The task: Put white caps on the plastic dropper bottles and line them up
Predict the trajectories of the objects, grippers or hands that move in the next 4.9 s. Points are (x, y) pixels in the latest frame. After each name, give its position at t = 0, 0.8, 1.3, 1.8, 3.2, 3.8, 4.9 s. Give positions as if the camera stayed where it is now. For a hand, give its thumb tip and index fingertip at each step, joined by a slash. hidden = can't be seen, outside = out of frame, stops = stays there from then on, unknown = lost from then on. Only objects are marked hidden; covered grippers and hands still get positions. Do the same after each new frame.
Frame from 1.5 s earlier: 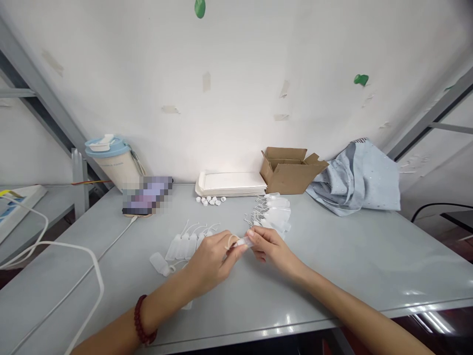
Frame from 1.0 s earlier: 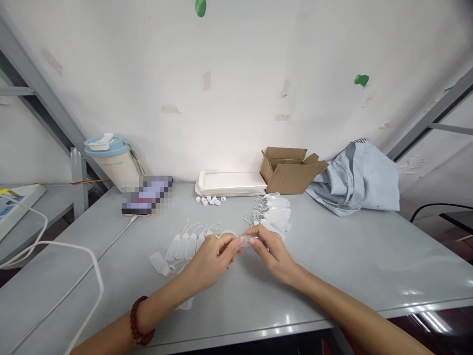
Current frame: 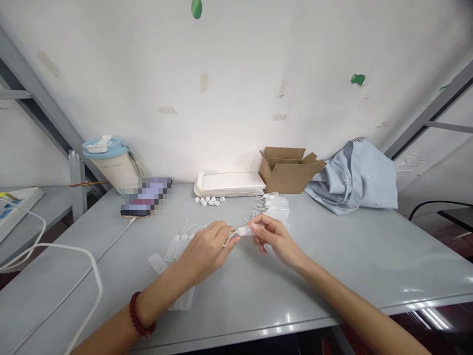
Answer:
translucent plastic dropper bottle: (245, 231) (277, 202) stops
translucent plastic dropper bottle: hidden (209, 244) (209, 244) (209, 242) (230, 225) (233, 228) (238, 232)
left hand: (235, 237)/(232, 240) (200, 210)/(209, 201) (204, 212)/(213, 208) (209, 211)/(215, 212) (221, 215)/(223, 210) (225, 224)/(227, 225) (232, 232)/(229, 227)
right hand: (253, 224)/(252, 230) (283, 202)/(282, 202) (247, 240)/(240, 233) (213, 260)/(206, 248) (238, 240)/(232, 235) (240, 229)/(234, 227) (243, 223)/(239, 229)

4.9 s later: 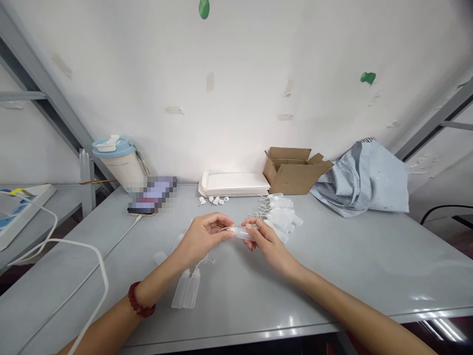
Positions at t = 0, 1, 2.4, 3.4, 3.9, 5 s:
translucent plastic dropper bottle: (242, 233) (244, 234) (244, 234) (246, 244) (243, 238) (247, 234)
left hand: (236, 232)/(233, 227) (238, 235)/(238, 238) (236, 229)/(237, 240) (237, 240)/(233, 252) (239, 230)/(226, 250) (235, 226)/(228, 244)
right hand: (248, 223)/(243, 229) (248, 223)/(244, 229) (244, 237)/(240, 235) (243, 235)/(249, 256) (242, 245)/(240, 238) (248, 238)/(244, 232)

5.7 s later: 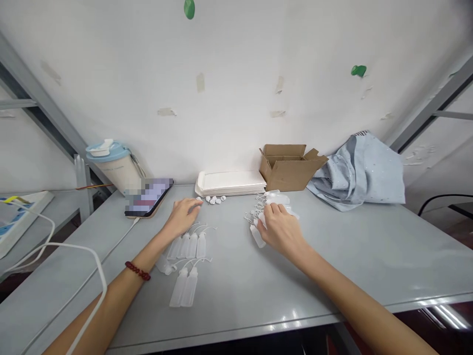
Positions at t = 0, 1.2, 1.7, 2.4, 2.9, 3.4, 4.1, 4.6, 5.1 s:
translucent plastic dropper bottle: (189, 289) (189, 289) (189, 289) (186, 289) (206, 278) (233, 249) (232, 234) (235, 241) (238, 238)
small white cap: (199, 200) (196, 208) hidden hidden hidden (208, 204) (222, 228) (226, 237) (230, 233)
left hand: (198, 206)/(204, 204) (198, 211)/(202, 211) (212, 210)/(210, 211) (225, 215)/(221, 215) (224, 215)/(219, 215) (212, 205)/(212, 211) (232, 230)/(230, 230) (234, 240)/(229, 243) (234, 232)/(232, 238)
right hand: (263, 219)/(266, 220) (258, 228)/(262, 227) (244, 234)/(249, 235) (196, 341)/(183, 292) (198, 322)/(206, 294) (230, 257)/(229, 259) (235, 236)/(242, 237) (236, 239)/(242, 241) (239, 232)/(244, 236)

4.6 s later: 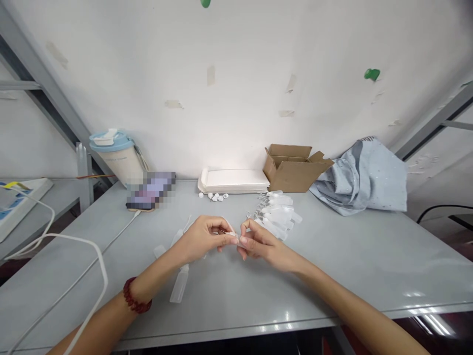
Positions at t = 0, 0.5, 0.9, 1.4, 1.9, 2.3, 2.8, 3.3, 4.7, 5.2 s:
translucent plastic dropper bottle: (240, 240) (244, 237) (243, 237) (245, 237) (241, 227) stops
small white cap: (232, 235) (236, 232) (236, 232) (237, 232) (229, 224) (231, 225) (230, 225) (232, 226) (234, 228) (235, 230)
left hand: (238, 239)/(233, 241) (239, 230)/(236, 236) (238, 232)/(239, 240) (240, 232)/(239, 243) (233, 220)/(230, 235) (236, 227)/(237, 231) (234, 218)/(232, 238) (235, 225)/(233, 239) (237, 231)/(234, 246) (234, 235)/(239, 236)
right hand: (242, 237)/(246, 240) (245, 230)/(248, 235) (245, 230)/(249, 235) (244, 228)/(249, 234) (243, 235)/(242, 225) (246, 231)/(242, 229) (247, 232)/(243, 223) (249, 229)/(245, 225) (250, 225)/(245, 229) (250, 219)/(253, 234)

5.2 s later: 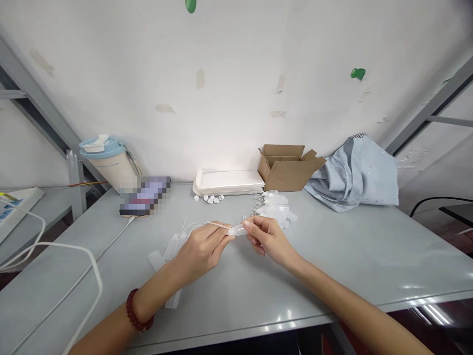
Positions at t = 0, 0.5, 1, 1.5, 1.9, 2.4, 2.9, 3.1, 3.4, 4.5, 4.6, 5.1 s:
translucent plastic dropper bottle: (238, 230) (272, 198) (273, 207) (272, 207) hidden hidden hidden hidden hidden hidden hidden hidden
left hand: (229, 237)/(234, 237) (198, 208)/(206, 205) (192, 206)/(198, 200) (198, 208)/(201, 200) (200, 208)/(203, 199) (209, 214)/(213, 208) (210, 216)/(214, 208) (208, 215)/(214, 209) (203, 214)/(212, 212) (198, 225)/(197, 236) (198, 227)/(195, 239) (199, 237)/(205, 233)
right hand: (244, 220)/(247, 235) (276, 194)/(274, 193) (281, 203)/(282, 201) (280, 203)/(281, 200) (253, 223)/(246, 214) (218, 281)/(202, 259) (212, 289)/(196, 259) (210, 287)/(195, 258) (209, 285)/(195, 258) (208, 287)/(197, 255) (209, 286)/(198, 255) (209, 283)/(199, 255)

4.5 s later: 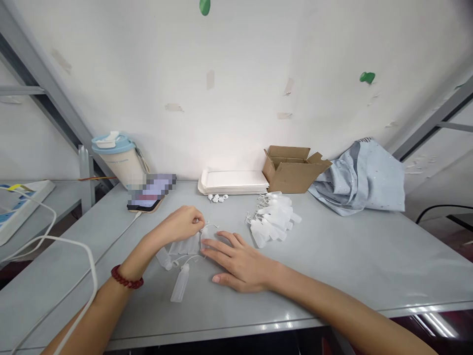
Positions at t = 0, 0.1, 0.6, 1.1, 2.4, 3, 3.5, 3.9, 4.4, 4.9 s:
translucent plastic dropper bottle: (204, 240) (204, 240) (206, 240) (207, 239) (239, 228) (242, 231) (244, 223) (241, 226) (240, 228) (242, 232)
small white cap: hidden hidden hidden hidden hidden hidden (211, 232) (222, 225) (228, 223) (231, 227)
left hand: (203, 223)/(201, 233) (203, 225)/(200, 236) (204, 234)/(209, 231) (209, 249)/(210, 230) (237, 241)/(235, 218) (241, 247)/(240, 217) (220, 224)/(230, 233) (232, 226)/(229, 222) (233, 224)/(234, 218) (237, 227)/(235, 231)
right hand: (213, 284)/(202, 252) (213, 283)/(203, 252) (213, 280)/(204, 252) (214, 276)/(208, 251) (239, 228)/(237, 219) (243, 228)/(239, 211) (244, 231)/(239, 217) (242, 235)/(237, 216) (242, 238)/(234, 221) (241, 239)/(236, 224)

